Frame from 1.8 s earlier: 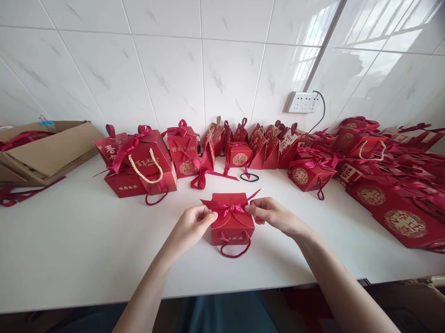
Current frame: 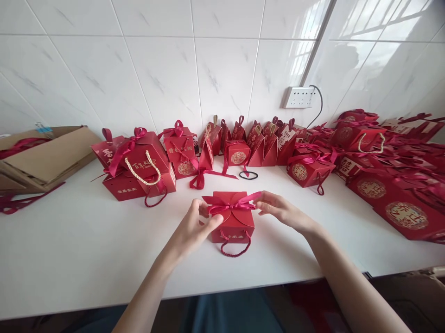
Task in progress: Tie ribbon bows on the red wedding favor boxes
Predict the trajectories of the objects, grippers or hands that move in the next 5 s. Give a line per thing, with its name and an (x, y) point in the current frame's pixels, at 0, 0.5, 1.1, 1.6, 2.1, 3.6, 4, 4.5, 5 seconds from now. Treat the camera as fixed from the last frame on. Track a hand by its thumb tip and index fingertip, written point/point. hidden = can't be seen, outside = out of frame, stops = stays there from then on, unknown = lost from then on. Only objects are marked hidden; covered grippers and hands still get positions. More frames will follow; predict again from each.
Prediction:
red favor box with red rope handles: (232, 218) (219, 223) (224, 225) (227, 226) (229, 227) (230, 230) (230, 230) (223, 232) (226, 236)
left hand: (218, 211)/(209, 213) (189, 195)/(189, 191) (211, 220)/(223, 211) (206, 214)/(225, 209) (223, 213)/(227, 214) (228, 213)/(229, 210) (228, 217)/(230, 211) (207, 215)/(200, 214) (207, 216)/(206, 215)
right hand: (254, 203)/(249, 205) (266, 239)/(264, 251) (238, 259)/(241, 233) (237, 259)/(225, 260) (255, 234)/(245, 229) (254, 259)/(247, 259) (232, 177)/(236, 191) (231, 198)/(238, 206) (241, 210)/(247, 222)

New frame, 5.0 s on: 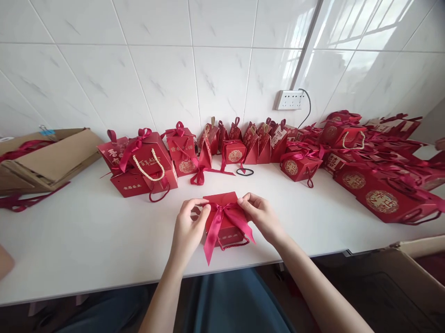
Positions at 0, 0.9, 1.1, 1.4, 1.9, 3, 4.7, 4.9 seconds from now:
red favor box with red rope handles: (225, 220) (229, 227) (229, 226) (228, 226) (226, 227) (228, 224) (289, 197) (279, 198)
left hand: (209, 204)/(207, 205) (212, 205)/(205, 219) (212, 205)/(206, 220) (212, 211)/(205, 219) (209, 212)/(196, 233) (216, 222)/(206, 238) (315, 255)/(312, 220) (286, 231)/(298, 216)
right hand: (238, 197)/(244, 209) (239, 198)/(247, 211) (240, 199)/(248, 212) (240, 199)/(247, 212) (238, 200)/(246, 216) (239, 243)/(239, 187) unknown

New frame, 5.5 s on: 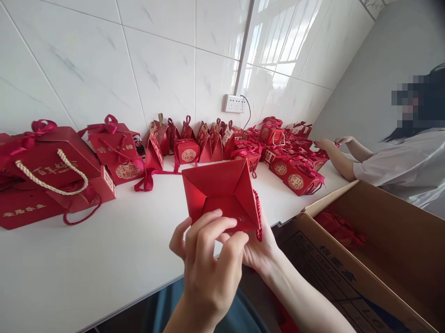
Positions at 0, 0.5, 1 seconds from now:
red favor box with red rope handles: (221, 197) (261, 181) (261, 207)
left hand: (230, 228)/(243, 227) (259, 278)/(274, 290) (231, 202)/(227, 187)
right hand: (251, 191)/(220, 202) (268, 197)/(280, 177) (263, 230)/(283, 188)

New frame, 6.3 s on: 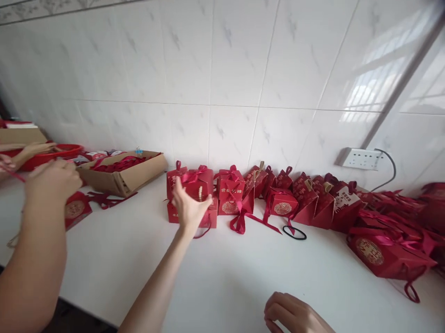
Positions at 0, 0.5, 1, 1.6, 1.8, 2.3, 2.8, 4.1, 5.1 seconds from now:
red favor box with gold rope handles: (195, 188) (283, 238) (267, 247) (274, 260) (275, 255) (280, 247) (276, 250) (280, 259) (275, 254)
left hand: (198, 189)/(169, 175) (275, 262)/(264, 229) (260, 241)/(250, 222) (259, 240)/(252, 239) (259, 239)/(251, 243) (268, 267)/(259, 284) (256, 239)/(249, 238) (262, 258)/(259, 268) (258, 248)/(251, 258)

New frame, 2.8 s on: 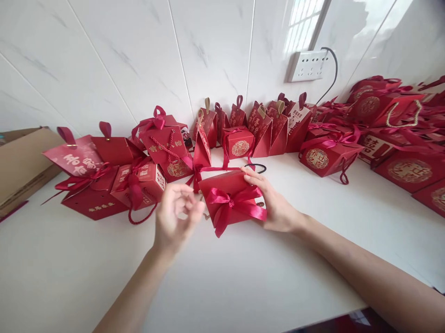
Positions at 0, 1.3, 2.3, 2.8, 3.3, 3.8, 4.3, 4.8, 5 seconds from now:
red favor box with gold rope handles: (232, 200) (233, 211) (228, 207) (227, 202) (234, 210) (234, 195) (236, 191) stops
left hand: (201, 200)/(193, 202) (213, 219)/(208, 235) (207, 210)/(200, 226) (215, 205)/(210, 220) unknown
right hand: (247, 209)/(241, 177) (282, 173)/(271, 204) (248, 198)/(256, 208) (244, 238)/(242, 179) (245, 225)/(244, 183) (246, 218)/(252, 175) (257, 188)/(257, 184) (253, 194)/(263, 200) (255, 194)/(264, 203)

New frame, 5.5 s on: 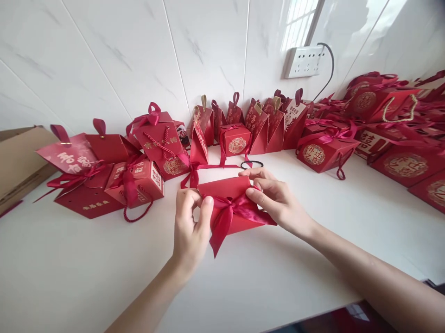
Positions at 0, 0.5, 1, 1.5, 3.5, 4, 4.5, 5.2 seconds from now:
red favor box with gold rope handles: (232, 205) (228, 201) (227, 200) (225, 200) (233, 214) (229, 209) stops
left hand: (207, 196)/(201, 214) (200, 195)/(204, 208) (201, 191)/(203, 204) (208, 196)/(204, 204) (217, 205)/(204, 202) (199, 188)/(202, 200) (215, 201)/(208, 181) (207, 198)/(200, 210)
right hand: (245, 187)/(255, 208) (251, 183)/(261, 202) (237, 223)/(246, 181) (241, 196)/(236, 186) unknown

